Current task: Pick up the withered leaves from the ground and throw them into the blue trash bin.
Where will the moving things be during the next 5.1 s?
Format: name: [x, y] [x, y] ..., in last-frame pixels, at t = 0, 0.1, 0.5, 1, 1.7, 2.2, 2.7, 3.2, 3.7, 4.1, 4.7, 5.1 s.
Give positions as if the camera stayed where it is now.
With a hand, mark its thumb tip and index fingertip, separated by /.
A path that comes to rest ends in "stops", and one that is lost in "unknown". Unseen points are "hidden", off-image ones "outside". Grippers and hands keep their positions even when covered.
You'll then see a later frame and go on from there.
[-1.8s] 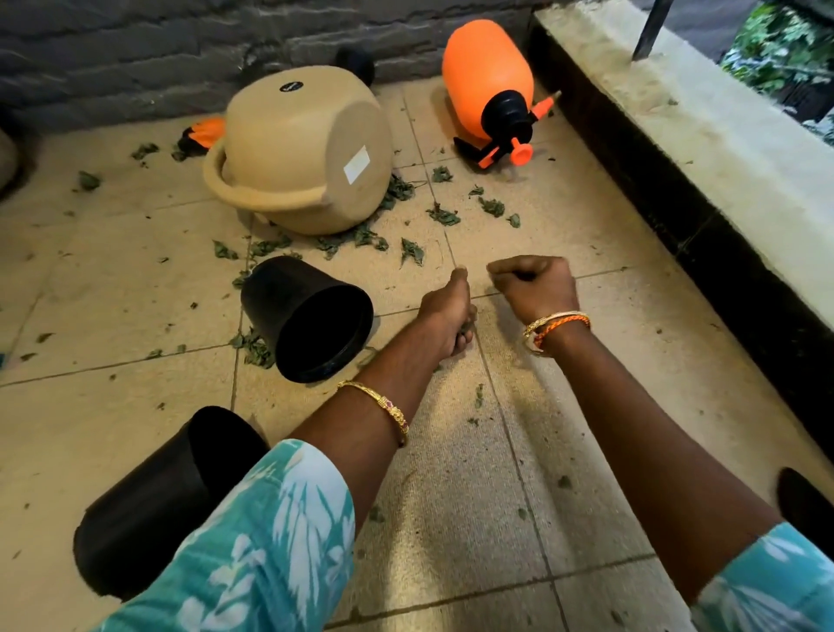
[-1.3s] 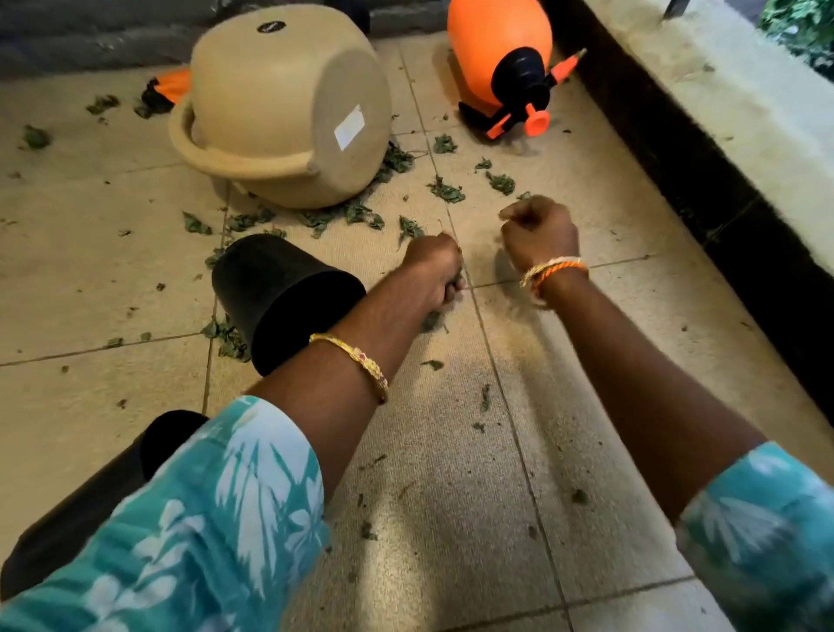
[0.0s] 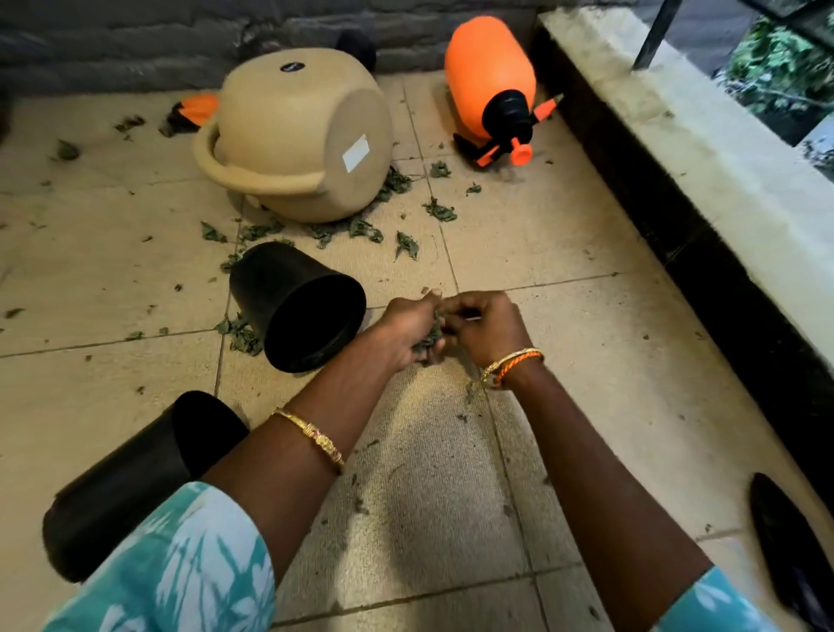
bunch of withered leaves: [431, 332] [423, 337] [385, 393] hidden hidden hidden [252, 394] [263, 384] [239, 399] [256, 385] [278, 372] [321, 379]
black plastic pot: [297, 305] [297, 305] [290, 309] outside outside stops
left hand: [436, 291]/[447, 315] [426, 298]/[440, 316] [372, 355]/[384, 373] [276, 426]/[290, 451] [224, 444]/[235, 464] [203, 407]/[213, 416] [225, 367]/[264, 380] [261, 362]/[267, 368] [246, 364]/[229, 378] [253, 362]/[260, 364] [270, 345]/[291, 356] [326, 350]/[340, 364]
right hand: [445, 321]/[435, 316] [440, 323]/[428, 317] [347, 313]/[347, 289] [206, 372]/[168, 353] [202, 375]/[180, 352] [261, 347]/[251, 350] [251, 381]/[245, 365] [270, 350]/[265, 334] [313, 300]/[298, 270] [297, 325]/[299, 278] [319, 352]/[296, 352] [347, 357]/[319, 334]

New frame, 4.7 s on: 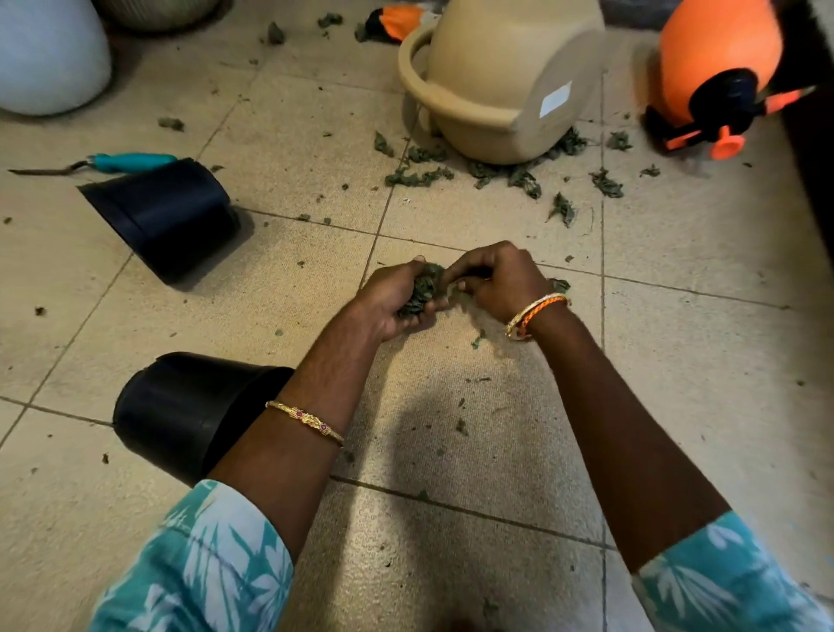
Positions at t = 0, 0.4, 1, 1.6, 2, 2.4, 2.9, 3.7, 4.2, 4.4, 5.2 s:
bunch of withered leaves: [422, 288] [459, 307] [414, 311] [426, 344] [454, 351] [450, 345] [423, 343] [469, 363] [416, 359] [412, 370] [443, 388]
left hand: [423, 262]/[438, 277] [472, 282]/[482, 300] [427, 281]/[426, 293] [441, 304]/[438, 321] [468, 316]/[484, 336] [469, 311]/[473, 329] [444, 310]/[434, 321] [491, 325]/[500, 358] [444, 327]/[435, 338] [448, 333]/[430, 348] [479, 363]/[470, 373]
right hand: [464, 282]/[445, 275] [491, 295]/[477, 265] [451, 348]/[465, 302] [488, 377]/[467, 365] [519, 339]/[516, 327] [556, 308]/[537, 296] [461, 379]/[476, 341] [502, 341]/[512, 317] [527, 385]/[551, 355] [451, 413]/[468, 375] [512, 443]/[493, 436]

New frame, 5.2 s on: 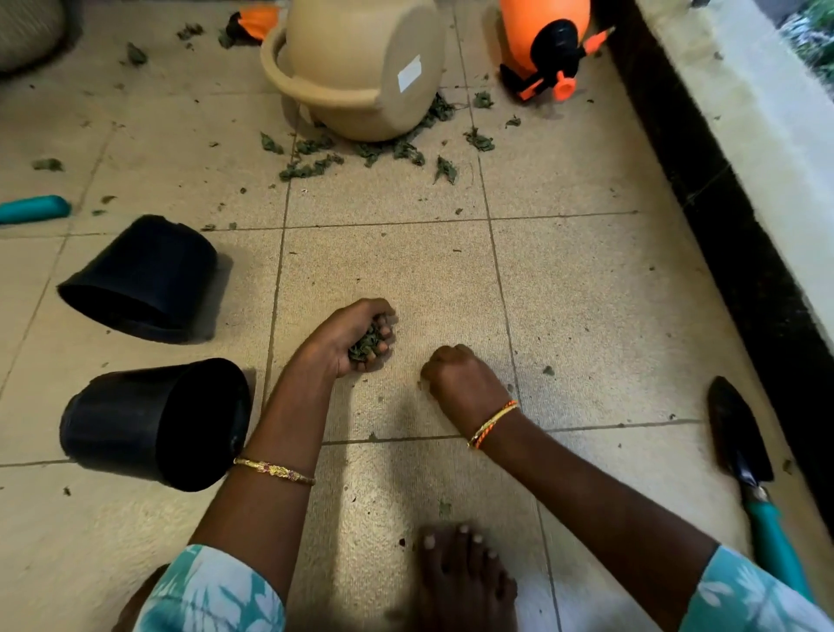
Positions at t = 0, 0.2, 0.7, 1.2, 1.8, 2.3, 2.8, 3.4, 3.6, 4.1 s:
bunch of withered leaves: [367, 343] [394, 350] [449, 338] [461, 340] [430, 248] [298, 47] [231, 130] [184, 113] hidden hidden
beige watering can: [358, 63] [358, 63] [358, 63] [358, 63] [358, 63] [358, 63] [363, 52] [351, 35] [243, 13] [162, 69]
left hand: [395, 314]/[386, 323] [419, 327]/[431, 340] [476, 307]/[476, 323] [487, 314]/[486, 327] [461, 229]/[459, 241] [324, 14]/[315, 25] [239, 100]/[241, 105] [185, 76]/[187, 79] [119, 14]/[146, 43] [76, 40]/[91, 62]
right hand: [439, 374]/[423, 374] [482, 325]/[481, 312] [561, 345]/[547, 327] [566, 392]/[546, 383] [535, 251]/[545, 246] [368, 12]/outside [275, 76]/[283, 60] [279, 84]/[271, 56] [191, 80]/[183, 62] [163, 152]/[130, 100]

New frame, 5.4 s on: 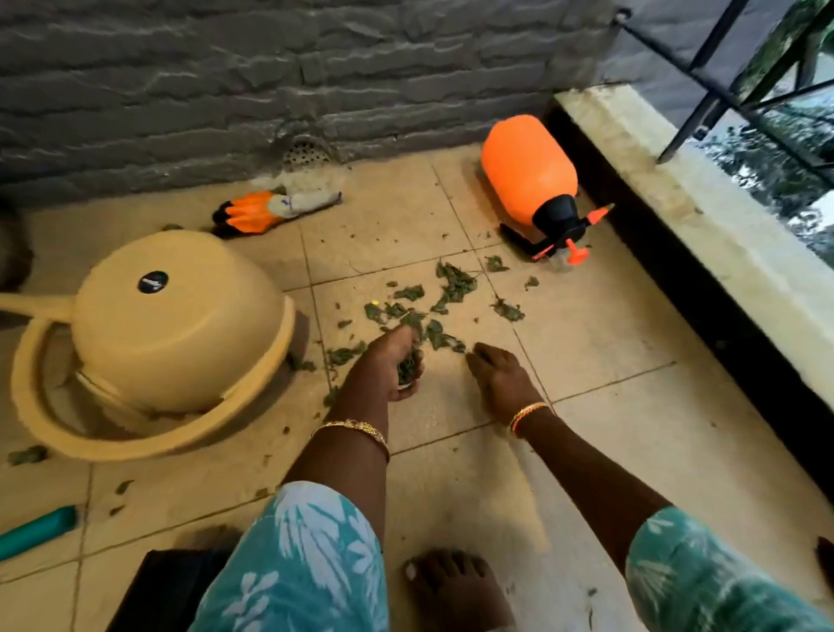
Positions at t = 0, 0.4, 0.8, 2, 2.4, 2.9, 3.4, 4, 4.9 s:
bunch of withered leaves: [409, 366] [438, 372] [468, 371] [443, 346] [445, 353] [404, 367] [289, 422] [276, 462] [291, 460]
left hand: [417, 344]/[422, 352] [445, 354]/[458, 363] [467, 350]/[480, 361] [452, 331]/[457, 340] [457, 327]/[465, 346] [417, 337]/[423, 351] [326, 399]/[317, 414] [298, 425]/[295, 444] [308, 418]/[306, 438]
right hand: [483, 381]/[472, 351] [482, 370]/[476, 358] [493, 348]/[474, 340] [494, 338]/[486, 318] [496, 338]/[487, 328] [428, 352]/[419, 340] [341, 357]/[341, 318] [311, 408]/[312, 396] [382, 400]/[392, 399]

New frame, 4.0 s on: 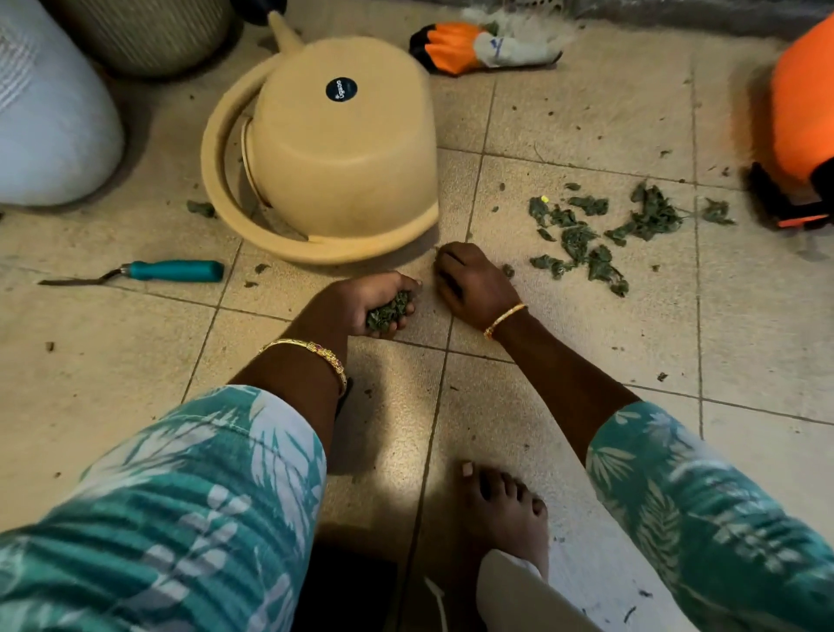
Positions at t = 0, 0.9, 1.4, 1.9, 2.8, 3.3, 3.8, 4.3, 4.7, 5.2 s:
bunch of withered leaves: [388, 311] [403, 316] [424, 325] hidden hidden hidden hidden hidden hidden hidden
left hand: [419, 289]/[412, 304] [432, 286]/[425, 302] [465, 236]/[455, 264] unknown
right hand: [437, 279]/[440, 269] [507, 305]/[518, 310] [624, 195]/[671, 216] unknown

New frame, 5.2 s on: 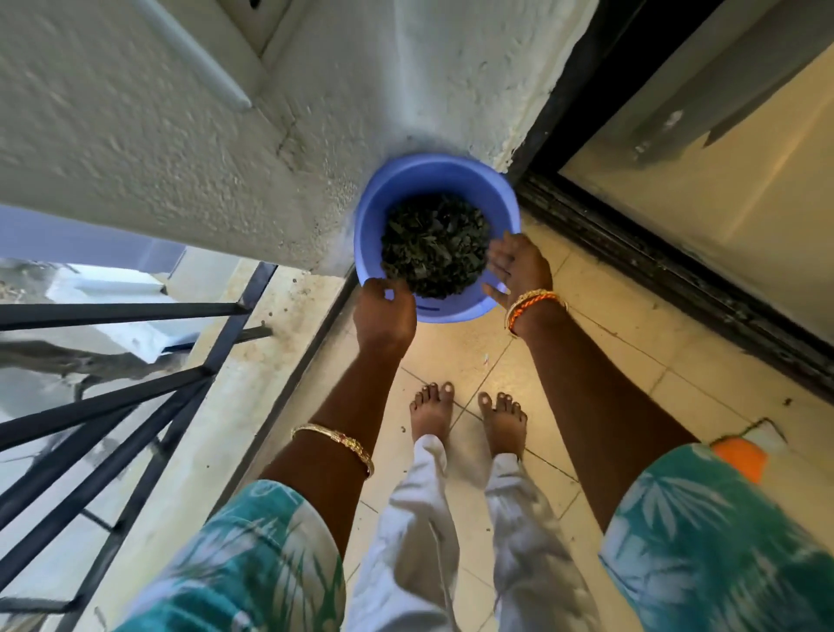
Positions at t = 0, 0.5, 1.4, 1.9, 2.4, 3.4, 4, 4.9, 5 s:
left hand: [397, 282]/[394, 292] [546, 491]/[539, 407] unknown
right hand: [501, 239]/[483, 241] [713, 528]/[687, 525] unknown

